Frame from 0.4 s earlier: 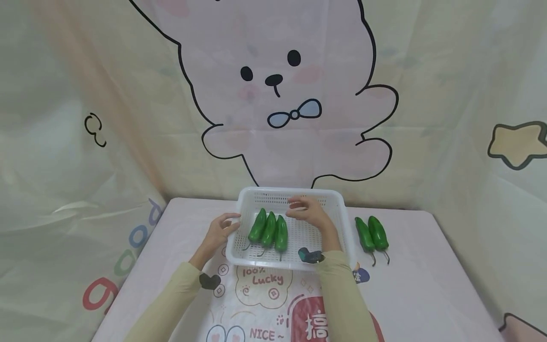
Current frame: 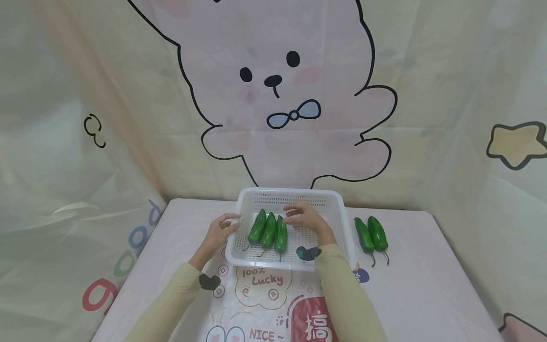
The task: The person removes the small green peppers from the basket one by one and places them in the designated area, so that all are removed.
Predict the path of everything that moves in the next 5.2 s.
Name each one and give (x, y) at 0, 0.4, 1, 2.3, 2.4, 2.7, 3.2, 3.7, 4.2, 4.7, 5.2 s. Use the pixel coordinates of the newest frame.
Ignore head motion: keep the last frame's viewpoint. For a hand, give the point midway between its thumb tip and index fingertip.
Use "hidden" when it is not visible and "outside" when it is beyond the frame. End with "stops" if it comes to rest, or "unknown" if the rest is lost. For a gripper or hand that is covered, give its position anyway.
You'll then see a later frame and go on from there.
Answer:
small green pepper: (280, 237) (280, 237) (281, 236) (282, 233) (282, 232) (282, 227) (282, 221) (284, 219) (292, 213) (301, 211) (318, 209)
right hand: (288, 216) (286, 219) (282, 223) (284, 217) (284, 215) (286, 210) (285, 204) (287, 202) (297, 196) (306, 194) (324, 192)

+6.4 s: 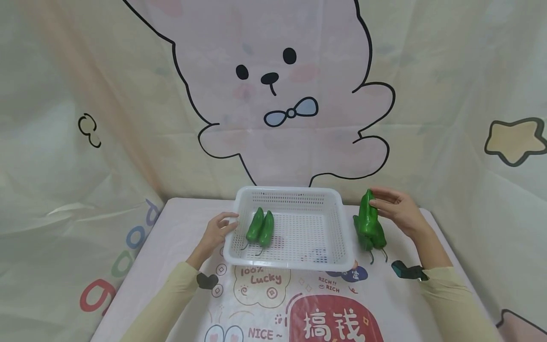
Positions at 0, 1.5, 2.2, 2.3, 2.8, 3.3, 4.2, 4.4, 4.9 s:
small green pepper: (368, 215) (396, 232) (394, 238) stops
right hand: (375, 198) (401, 217) (398, 222) (399, 222) (398, 222) (404, 221) (388, 213) (382, 211) (360, 203)

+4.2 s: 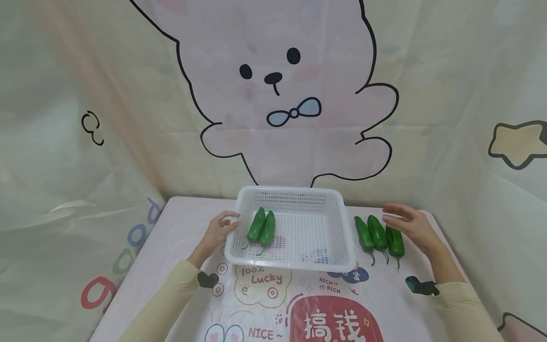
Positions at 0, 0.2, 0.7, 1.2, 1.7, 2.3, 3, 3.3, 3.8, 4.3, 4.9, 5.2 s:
right hand: (390, 214) (384, 212) (363, 204) (340, 196) (323, 194) (305, 197) (290, 203) (285, 208) (279, 214) (275, 215) (270, 218) (270, 218)

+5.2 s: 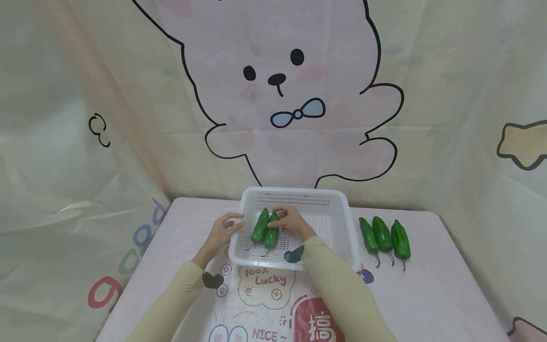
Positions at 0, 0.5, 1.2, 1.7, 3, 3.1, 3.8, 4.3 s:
small green pepper: (272, 232) (272, 233) (275, 233) (275, 234) (284, 210) (285, 209) (295, 210) (306, 210)
right hand: (274, 219) (273, 220) (274, 220) (275, 219) (287, 193) (289, 193) (298, 192) (310, 192)

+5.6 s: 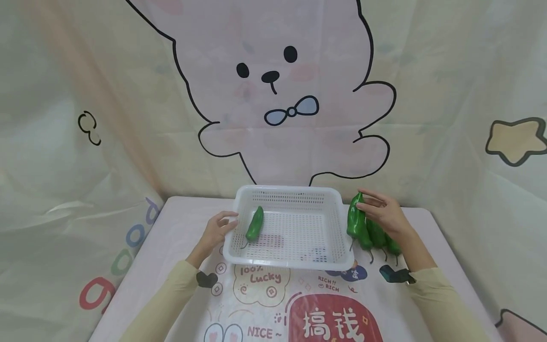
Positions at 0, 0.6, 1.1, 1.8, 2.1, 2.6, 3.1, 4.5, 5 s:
small green pepper: (356, 218) (379, 226) (395, 231) (414, 231) (415, 232) (414, 232) (411, 238) stops
right hand: (363, 199) (386, 207) (402, 212) (418, 215) (419, 217) (418, 216) (414, 223) (414, 221) (406, 212)

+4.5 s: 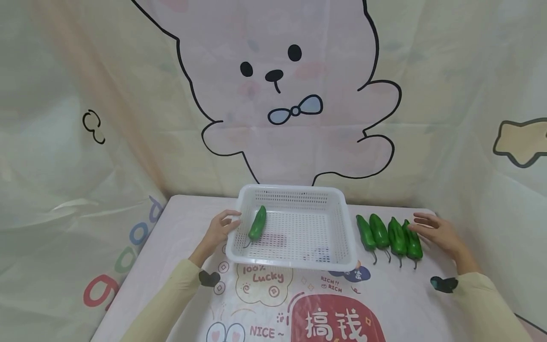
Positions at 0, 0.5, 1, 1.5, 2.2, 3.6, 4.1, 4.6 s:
right hand: (418, 221) (410, 213) (393, 208) (365, 199) (330, 191) (289, 201) (275, 206) (269, 209)

